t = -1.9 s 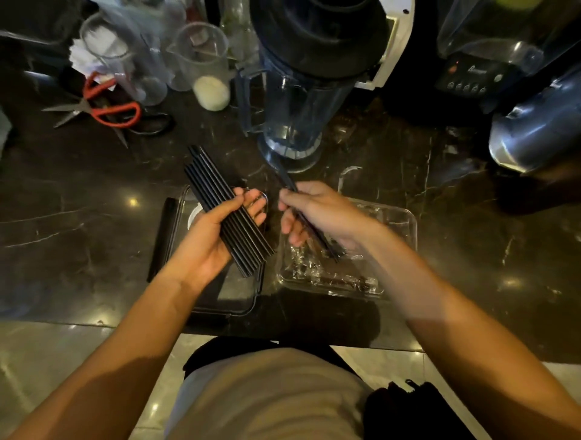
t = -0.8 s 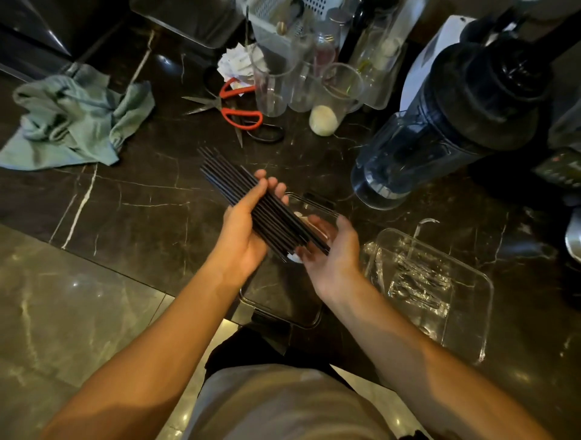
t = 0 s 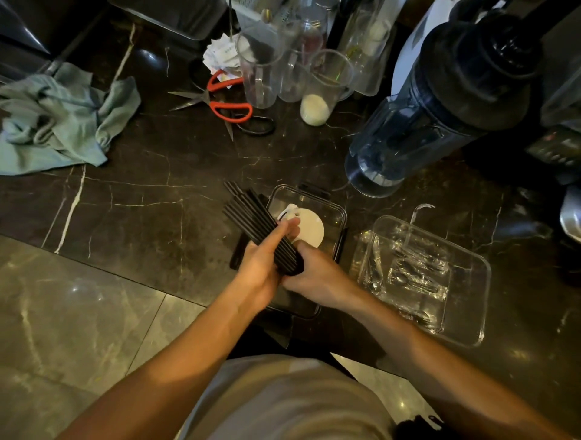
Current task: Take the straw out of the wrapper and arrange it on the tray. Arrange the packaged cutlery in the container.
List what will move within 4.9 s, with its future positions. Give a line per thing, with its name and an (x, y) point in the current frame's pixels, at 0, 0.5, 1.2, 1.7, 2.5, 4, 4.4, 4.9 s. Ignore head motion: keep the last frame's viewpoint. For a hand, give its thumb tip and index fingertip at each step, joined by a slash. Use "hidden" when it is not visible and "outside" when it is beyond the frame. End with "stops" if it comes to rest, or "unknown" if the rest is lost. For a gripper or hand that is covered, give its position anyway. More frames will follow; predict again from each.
bundle of black straws: (263, 229) (276, 262) (282, 246) (282, 245) (282, 248) (265, 245) stops
bunch of wrapped cutlery: (414, 276) (414, 276) (414, 276) (414, 276) (414, 276) (462, 287) (453, 255) (452, 238)
left hand: (289, 228)/(295, 227) (261, 244)/(229, 200) (276, 258)/(276, 221) (278, 249)/(276, 220) (270, 268)/(271, 205) (441, 272)/(437, 279) (422, 244)/(423, 241) (420, 215)/(422, 210)
right hand: (280, 280)/(280, 253) (303, 281)/(304, 264) (307, 264)/(313, 245) (306, 267)/(312, 243) (302, 273)/(317, 240) (428, 286)/(419, 284) (431, 276)/(428, 263) (444, 276)/(439, 279)

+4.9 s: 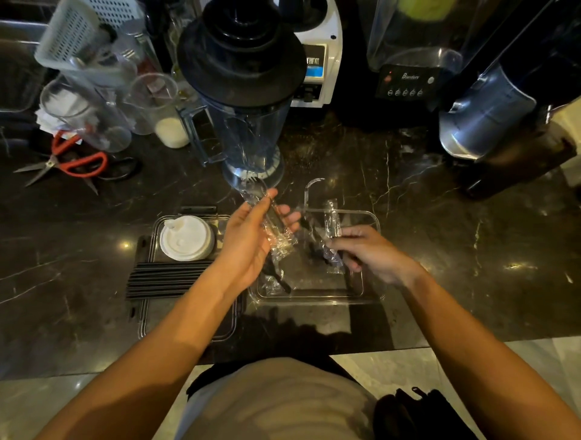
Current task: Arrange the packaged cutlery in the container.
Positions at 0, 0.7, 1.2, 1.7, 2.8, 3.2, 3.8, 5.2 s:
bunch of wrapped cutlery: (270, 219) (295, 252) (298, 253) (290, 259) (217, 252) (217, 253) (225, 246) (332, 253)
left hand: (268, 201)/(277, 194) (305, 245)/(307, 239) (301, 243)/(302, 244) (302, 246)/(308, 250) (220, 247)/(231, 226) (221, 247)/(232, 227) (229, 243)/(239, 224) (328, 264)/(336, 252)
right hand: (328, 245)/(325, 250) (338, 243)/(333, 247) (311, 263)/(312, 272) (326, 252)/(313, 242) (293, 245)/(293, 246) (296, 262)/(267, 249) (300, 266)/(293, 259) (339, 267)/(328, 251)

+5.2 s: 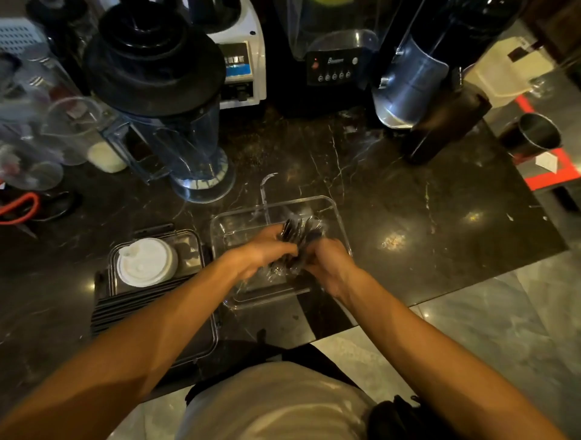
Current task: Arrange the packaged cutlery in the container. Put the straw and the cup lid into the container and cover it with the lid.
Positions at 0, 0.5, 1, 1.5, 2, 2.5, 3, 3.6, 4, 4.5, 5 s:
bunch of wrapped cutlery: (297, 243) (305, 244) (300, 234) (295, 233) stops
left hand: (295, 254)/(301, 241) (300, 243)/(309, 225) (287, 246)/(300, 230) (281, 253)/(278, 221) (276, 248)/(287, 222) (276, 247)/(269, 224) (270, 240)/(264, 226) (252, 235)/(258, 217) (130, 306)/(109, 267) (135, 335)/(125, 288) (139, 321)/(134, 310)
right hand: (306, 255)/(293, 241) (316, 259)/(309, 245) (305, 254)/(303, 244) (299, 254)/(289, 242) (310, 222)/(300, 232) (314, 231)/(302, 235) (312, 246)/(306, 236) (291, 213)/(289, 208) (168, 308)/(178, 256) (183, 319)/(177, 280) (180, 312)/(175, 293)

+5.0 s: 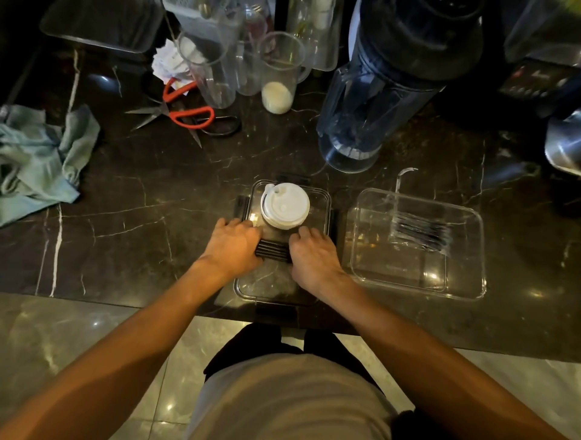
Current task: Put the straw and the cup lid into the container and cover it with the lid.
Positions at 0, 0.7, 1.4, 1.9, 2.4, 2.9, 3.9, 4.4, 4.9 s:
bundle of black straws: (273, 249) (386, 232) (411, 266) stops
stack of white cup lids: (285, 205) (285, 205) (285, 205) (285, 205) (285, 205) (285, 205) (285, 205) (277, 211) (309, 179)
left hand: (263, 252)/(259, 241) (368, 236)/(368, 221) (399, 279)/(407, 268) (399, 274)/(401, 253) (400, 265)/(405, 251) (394, 253)/(402, 251) (278, 195)/(250, 184) (265, 209)/(248, 205) (310, 176)/(296, 170)
right hand: (296, 260)/(296, 241) (400, 246)/(397, 233) (422, 275)/(418, 269) (431, 279)/(424, 264) (432, 262)/(425, 249) (437, 260)/(430, 250) (305, 183)/(313, 171) (285, 207)/(290, 208) (332, 172)/(334, 177)

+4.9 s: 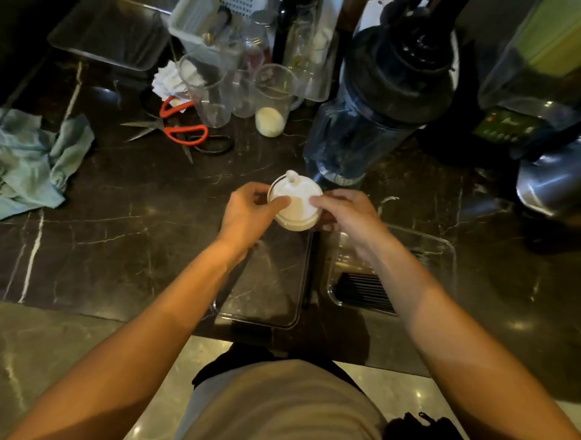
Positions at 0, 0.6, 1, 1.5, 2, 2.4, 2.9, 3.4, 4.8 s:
stack of white cup lids: (295, 201) (390, 252) (361, 249) (360, 254) stops
clear lid with black clips: (267, 266) (267, 266) (267, 266) (267, 266) (267, 266) (265, 262) (266, 262) (276, 228) (410, 272)
left hand: (294, 199)/(283, 191) (388, 256)/(377, 245) (387, 258)/(367, 245) (383, 255)/(374, 244) (273, 237)/(259, 219) (228, 250)/(213, 241) (225, 243)/(224, 255) (272, 193)/(274, 209) (358, 247)/(350, 252)
right hand: (316, 196)/(318, 201) (408, 248)/(402, 249) (377, 243)/(372, 250) (377, 242)/(378, 245) (302, 242)/(304, 213) (263, 276)/(270, 237) (260, 284)/(271, 242) (282, 256)/(280, 249) (467, 266)/(457, 277)

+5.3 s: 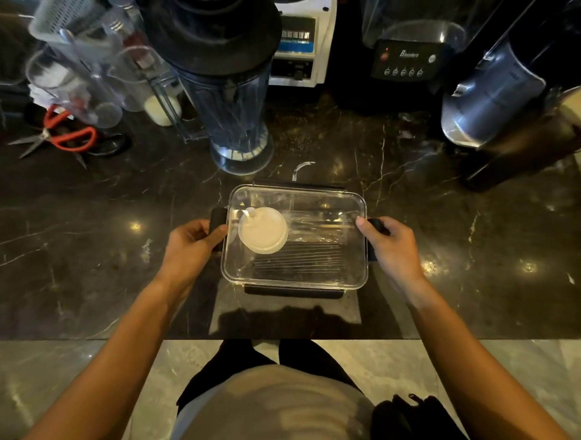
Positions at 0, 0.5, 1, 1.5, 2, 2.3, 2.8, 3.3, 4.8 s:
bundle of black straws: (298, 260) (298, 260) (298, 260) (298, 260) (298, 260) (298, 260) (298, 260) (296, 259) (474, 27)
bunch of wrapped cutlery: (314, 225) (314, 225) (314, 225) (314, 225) (314, 225) (314, 225) (314, 225) (313, 227) outside
stack of white cup lids: (263, 230) (263, 230) (263, 230) (263, 230) (263, 230) (263, 230) (263, 230) (262, 229) outside
clear lid with black clips: (296, 237) (295, 237) (294, 238) (293, 238) (294, 240) (293, 239) (297, 238) (294, 237) outside
clear rectangular container: (297, 240) (297, 240) (297, 240) (297, 240) (297, 240) (297, 240) (297, 240) (296, 241) outside
left hand: (225, 227)/(227, 234) (228, 228)/(232, 223) (235, 227)/(233, 227) (296, 224)/(301, 197) (299, 213)/(297, 189) (295, 202)/(298, 186) (266, 231)/(242, 190) (249, 266)/(242, 248) (350, 53)/outside
right hand: (360, 220)/(358, 230) (370, 229)/(376, 232) (362, 235)/(356, 256) (306, 289)/(346, 233) (318, 298)/(349, 245) (319, 291)/(349, 248) (348, 262)/(374, 244) (346, 265)/(345, 256) outside

